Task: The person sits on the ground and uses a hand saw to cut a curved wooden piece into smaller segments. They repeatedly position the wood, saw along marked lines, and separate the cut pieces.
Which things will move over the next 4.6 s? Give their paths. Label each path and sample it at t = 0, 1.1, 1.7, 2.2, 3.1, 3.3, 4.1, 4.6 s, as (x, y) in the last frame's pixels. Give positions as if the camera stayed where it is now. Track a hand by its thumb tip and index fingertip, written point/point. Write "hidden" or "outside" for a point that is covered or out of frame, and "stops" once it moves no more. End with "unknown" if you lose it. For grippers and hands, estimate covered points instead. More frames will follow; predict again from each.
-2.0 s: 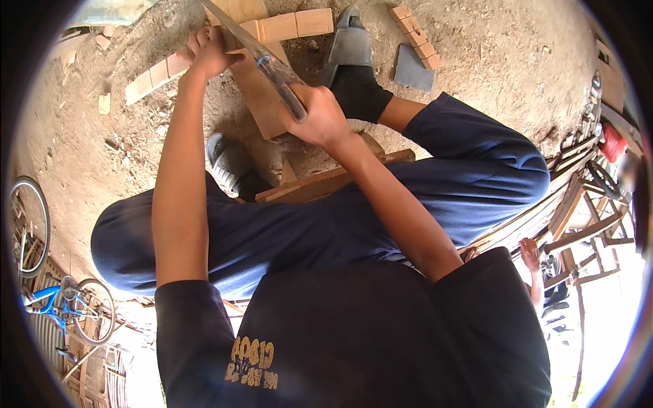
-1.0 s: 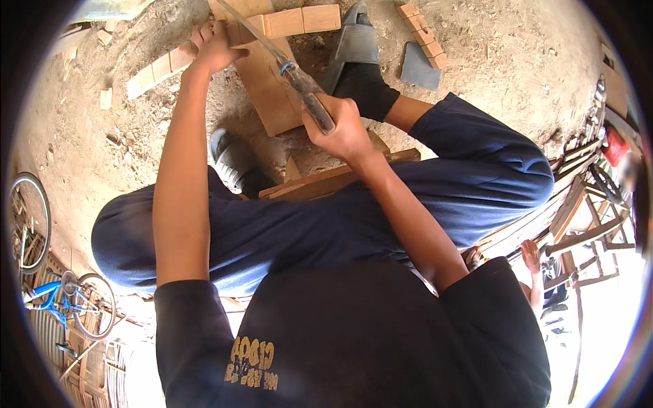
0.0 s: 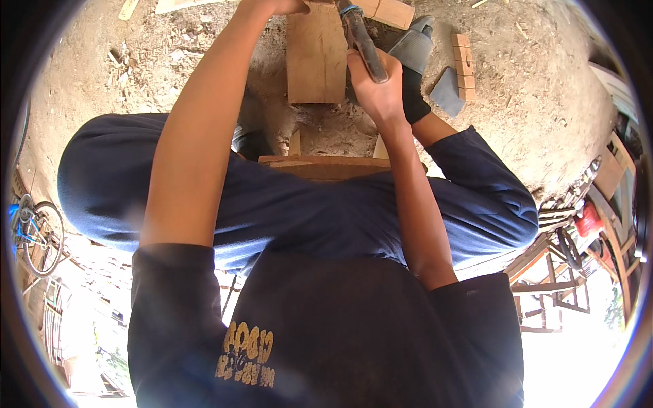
hand saw with blue band: (350, 14) (350, 31) (348, 33) (354, 46) (347, 21) (353, 44) (354, 49) (380, 24)
long curved wooden piece with marked lines: (318, 2) hidden outside outside outside outside outside outside
right hand: (351, 60)/(356, 70) (352, 80)/(355, 92) (352, 82)/(357, 94) (356, 96)/(361, 111) (349, 69)/(353, 82) (358, 94)/(362, 104) (356, 96)/(357, 104) (383, 76)/(383, 87)

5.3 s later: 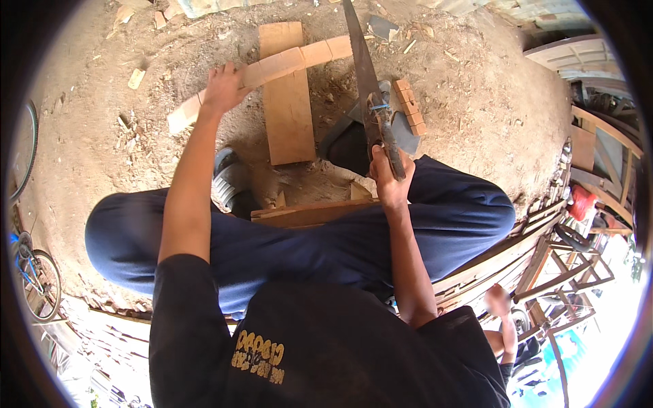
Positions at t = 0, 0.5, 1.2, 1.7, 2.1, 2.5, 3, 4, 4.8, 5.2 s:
hand saw with blue band: (370, 90) (340, 92) (327, 98) (328, 101) (317, 79) (308, 82) (312, 83) (312, 90) stops
long curved wooden piece with marked lines: (257, 73) (259, 83) (253, 99) (252, 97) (267, 84) (270, 72) stops
left hand: (250, 89)/(243, 65) (265, 95)/(248, 74) (261, 115)/(244, 98) (260, 108)/(238, 98) (272, 67)/(253, 74) (283, 56)/(246, 57) (293, 58)/(250, 61) stops
right hand: (374, 147)/(377, 161) (346, 140)/(347, 151) (336, 147)/(335, 151) (332, 145)/(333, 152) (321, 117)/(324, 127) (313, 122)/(315, 129) (316, 123)/(317, 129) (317, 128)/(320, 137) (317, 131)/(318, 136) (314, 133)/(316, 142)

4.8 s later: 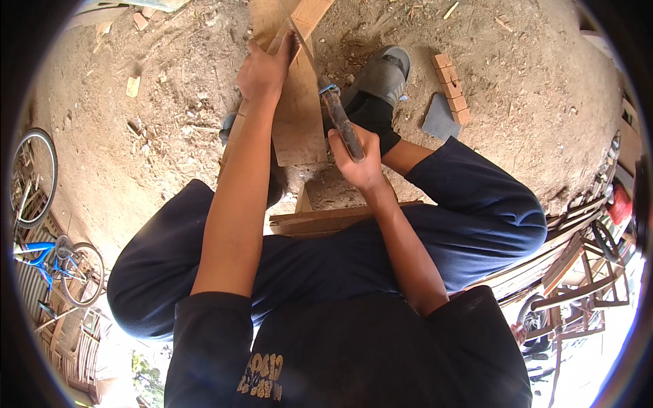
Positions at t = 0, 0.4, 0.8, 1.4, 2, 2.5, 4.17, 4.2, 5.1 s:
hand saw with blue band: (324, 84) (322, 87) (319, 86) (321, 84) (325, 94) (324, 91) (327, 95) (329, 101) (327, 84)
left hand: (294, 36)/(249, 44) (294, 37)/(249, 44) (292, 37)/(248, 44) (292, 37)/(249, 43) (294, 37)/(250, 42) (291, 37)/(247, 45) (288, 39)/(251, 47) (285, 39)/(250, 48) (274, 34)/(252, 43)
right hand: (332, 135)/(334, 141) (328, 138)/(332, 147) (324, 137)/(327, 142) (325, 134)/(332, 146) (329, 140)/(334, 150) (330, 139)/(334, 146) (334, 145)/(338, 154) (336, 149)/(340, 158) (332, 136)/(337, 146)

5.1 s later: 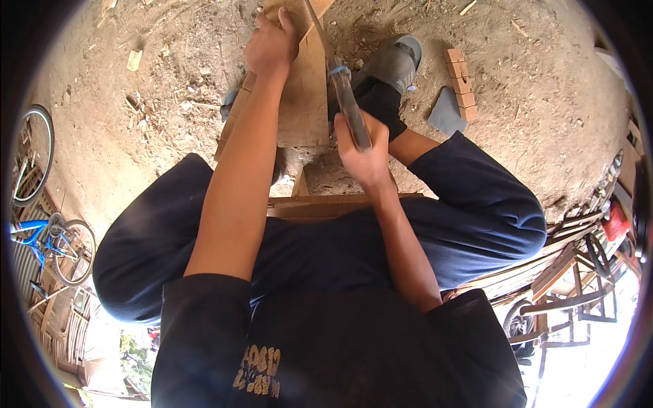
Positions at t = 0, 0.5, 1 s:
hand saw with blue band: (337, 65) (341, 80) (334, 55)
right hand: (338, 119)/(341, 129) (344, 129)/(347, 142) (338, 106)/(339, 117)

